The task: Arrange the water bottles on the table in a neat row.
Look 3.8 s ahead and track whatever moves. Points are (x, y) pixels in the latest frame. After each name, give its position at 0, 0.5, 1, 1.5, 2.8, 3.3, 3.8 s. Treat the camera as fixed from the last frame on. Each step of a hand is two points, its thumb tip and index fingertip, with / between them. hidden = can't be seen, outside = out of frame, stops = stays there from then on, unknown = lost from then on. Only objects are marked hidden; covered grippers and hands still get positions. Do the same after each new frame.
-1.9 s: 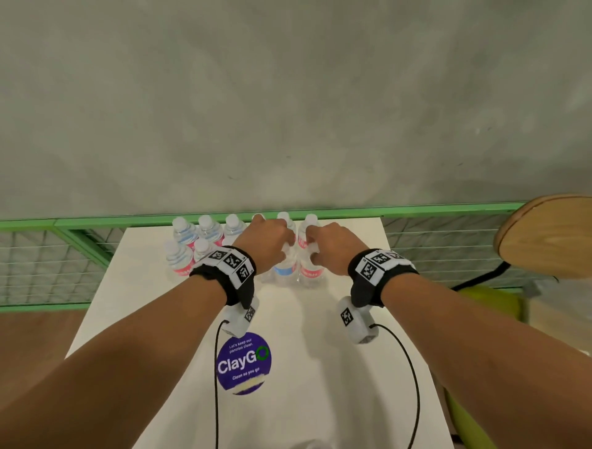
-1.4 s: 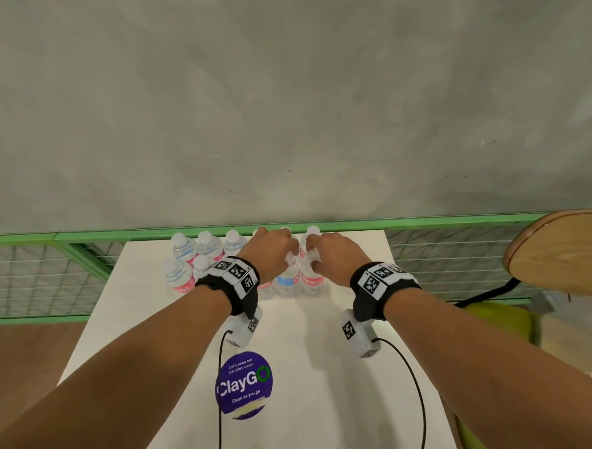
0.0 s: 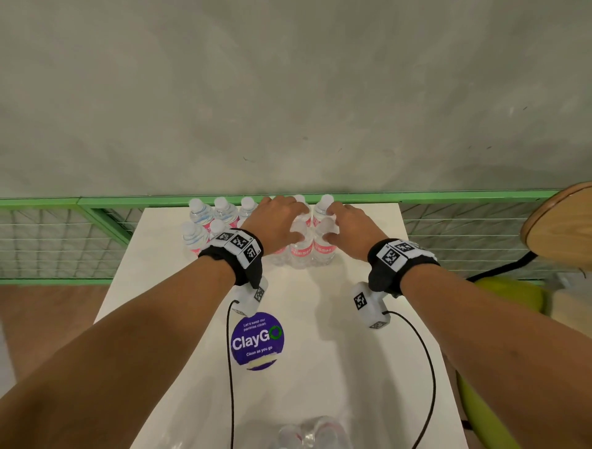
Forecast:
small clear water bottle: hidden outside outside outside (196, 271) (199, 272) (206, 269)
small clear water bottle: hidden outside outside (287, 446) (219, 269) (222, 270) (229, 267)
left hand: (303, 234)/(307, 210) (256, 290)/(254, 270) outside outside (168, 260)/(183, 253) (183, 257)/(174, 248) (180, 256)/(187, 243)
right hand: (327, 237)/(329, 214) (309, 284)/(320, 274) outside/(265, 447) outside (196, 251)/(201, 238) (196, 255)/(204, 236) (204, 255)/(211, 241)

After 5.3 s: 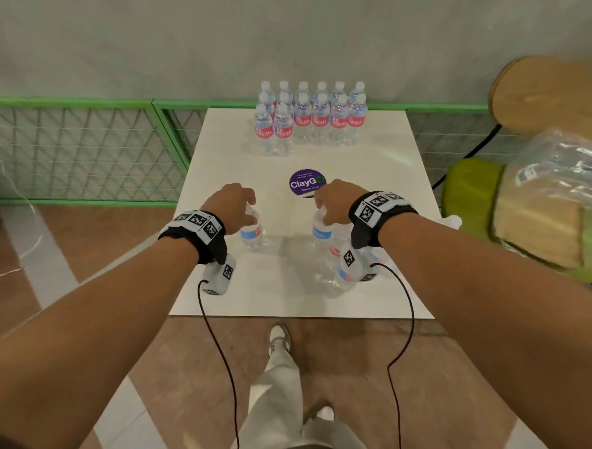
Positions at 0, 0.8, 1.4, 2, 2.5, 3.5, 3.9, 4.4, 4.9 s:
small clear water bottle: (251, 231) (299, 148) (306, 126) (304, 124) (306, 124) (319, 117) stops
small clear water bottle: (322, 229) (328, 151) (322, 127) stops
small clear water bottle: hidden hidden hidden hidden hidden (357, 228) (357, 228) (360, 228) (347, 166)
small clear water bottle: hidden hidden hidden hidden hidden (369, 204) (369, 204) (376, 202) (378, 157)
left hand: (255, 219)/(251, 203) (301, 134)/(298, 130) (307, 114)/(309, 109) (304, 110)/(301, 106) (306, 109)/(307, 104) (319, 94)/(313, 89) (367, 160)/(357, 154) (370, 222)/(370, 211) (355, 152)/(353, 146)
right hand: (325, 217)/(327, 206) (331, 136)/(333, 129) (323, 110)/(326, 105) (319, 108)/(325, 102) (321, 113)/(327, 108) (347, 99)/(359, 87) (374, 160)/(375, 157) (383, 198)/(377, 190) (383, 145)/(384, 138)

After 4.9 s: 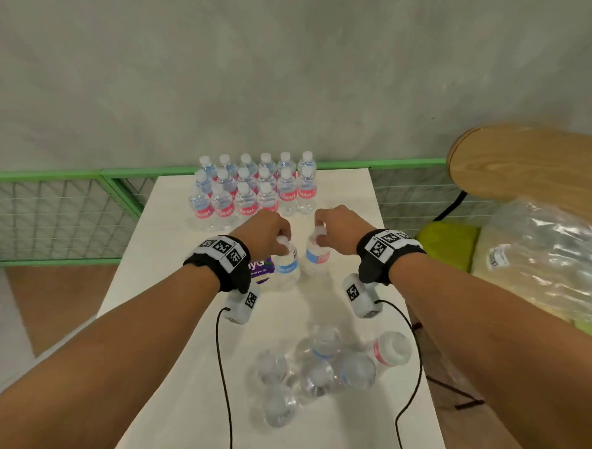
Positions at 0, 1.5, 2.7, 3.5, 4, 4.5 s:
small clear water bottle: (285, 256) (292, 204) stops
small clear water bottle: (317, 248) (311, 201) stops
left hand: (285, 249)/(284, 241) (293, 193)/(295, 181) (291, 190)/(290, 181) (286, 189)/(281, 179) (282, 341)/(279, 319) (271, 370)/(273, 349)
right hand: (318, 239)/(321, 228) (310, 192)/(315, 182) (307, 196)/(314, 185) (320, 190)/(334, 180) (310, 325)/(317, 311) (326, 339)/(324, 328)

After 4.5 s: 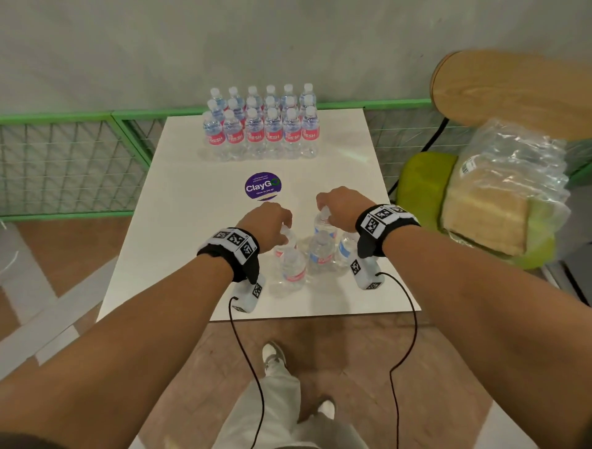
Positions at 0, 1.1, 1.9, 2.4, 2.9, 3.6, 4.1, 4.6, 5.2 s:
small clear water bottle: (284, 243) (213, 152) (213, 148) stops
small clear water bottle: (325, 225) (229, 150) (229, 146) stops
small clear water bottle: (293, 268) (293, 268) (293, 268) (293, 268) (293, 268) (293, 270) (282, 242) (260, 164) (254, 146)
small clear water bottle: (321, 250) (321, 250) (321, 250) (321, 250) (321, 250) (319, 250) (313, 234) (281, 155) (273, 146)
left hand: (286, 239)/(287, 227) (207, 137)/(210, 129) (209, 138)/(208, 128) (210, 139)/(205, 120) (240, 137)/(233, 122) (298, 265)/(297, 247) (278, 231)/(280, 224) (256, 146)/(260, 140) (248, 127)/(255, 122)
right hand: (329, 215)/(327, 210) (224, 131)/(228, 124) (224, 133)/(231, 126) (226, 134)/(239, 120) (279, 143)/(296, 146) (327, 248)/(318, 231) (315, 221)/(313, 210) (282, 141)/(280, 132) (271, 125)/(271, 119)

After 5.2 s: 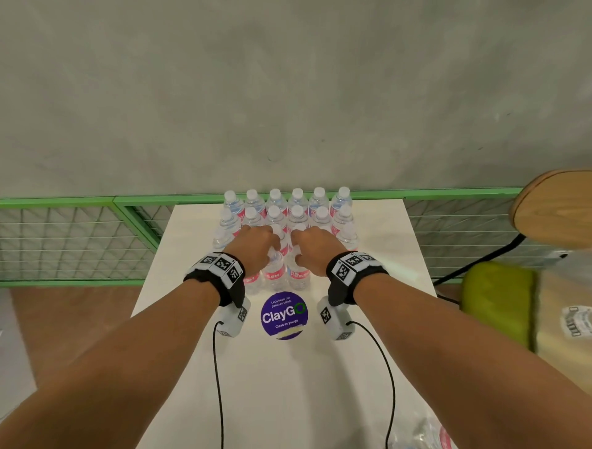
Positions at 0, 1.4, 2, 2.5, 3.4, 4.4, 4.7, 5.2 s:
small clear water bottle: outside outside outside outside (328, 280) (321, 274) stops
small clear water bottle: outside outside outside outside (356, 277) (347, 270) stops
left hand: (269, 255)/(278, 247) (303, 267)/(298, 252) outside outside (334, 269)/(327, 255) (328, 265)/(318, 248) (323, 260)/(322, 245) (329, 258)/(320, 244)
right hand: (299, 254)/(298, 242) (346, 267)/(353, 245) outside/(471, 448) outside/(485, 443) (364, 267)/(355, 255) (351, 265)/(352, 248) (351, 269)/(353, 246) (349, 269)/(355, 249)

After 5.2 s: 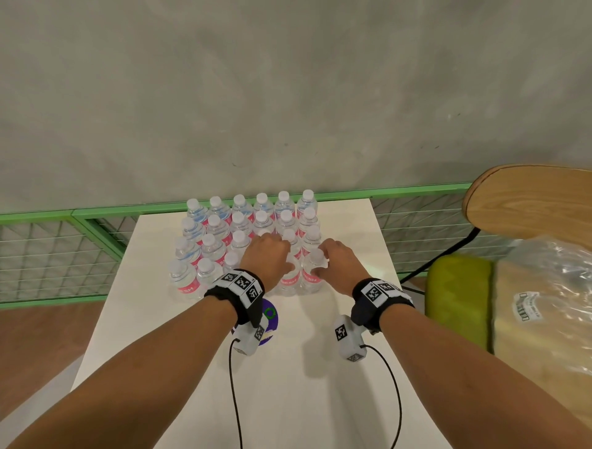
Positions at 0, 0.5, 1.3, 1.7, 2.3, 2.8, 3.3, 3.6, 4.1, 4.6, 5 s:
small clear water bottle: (209, 273) (209, 273) (209, 273) (209, 273) (209, 273) (209, 273) (209, 273) (211, 291) (208, 282) (205, 277) (199, 276)
small clear water bottle: (231, 262) (231, 262) (231, 262) (231, 262) (231, 262) (231, 262) (231, 262) (233, 284) (233, 275) (229, 273) (221, 271)
small clear water bottle: (313, 270) (313, 271) (312, 268) (312, 268) (308, 265) (306, 263) (288, 255) (288, 255) (288, 255) (288, 255) hidden
left hand: (293, 262)/(284, 249) (289, 262)/(288, 247) (209, 265)/(192, 251) (142, 256)/(157, 259) (169, 252)/(194, 248) (178, 251)/(199, 249) (183, 290)/(176, 278) (210, 287)/(218, 266) (208, 268)/(208, 258) (211, 264)/(212, 251) (158, 243)/(148, 234)
right hand: (314, 272)/(320, 251) (310, 275)/(321, 252) (317, 265)/(329, 248) (332, 242)/(332, 241) (323, 242)/(312, 244) (327, 243)/(313, 241) (300, 281)/(295, 286) (216, 266)/(210, 251) (229, 255)/(224, 246) (230, 259)/(228, 247) (261, 229)/(268, 212)

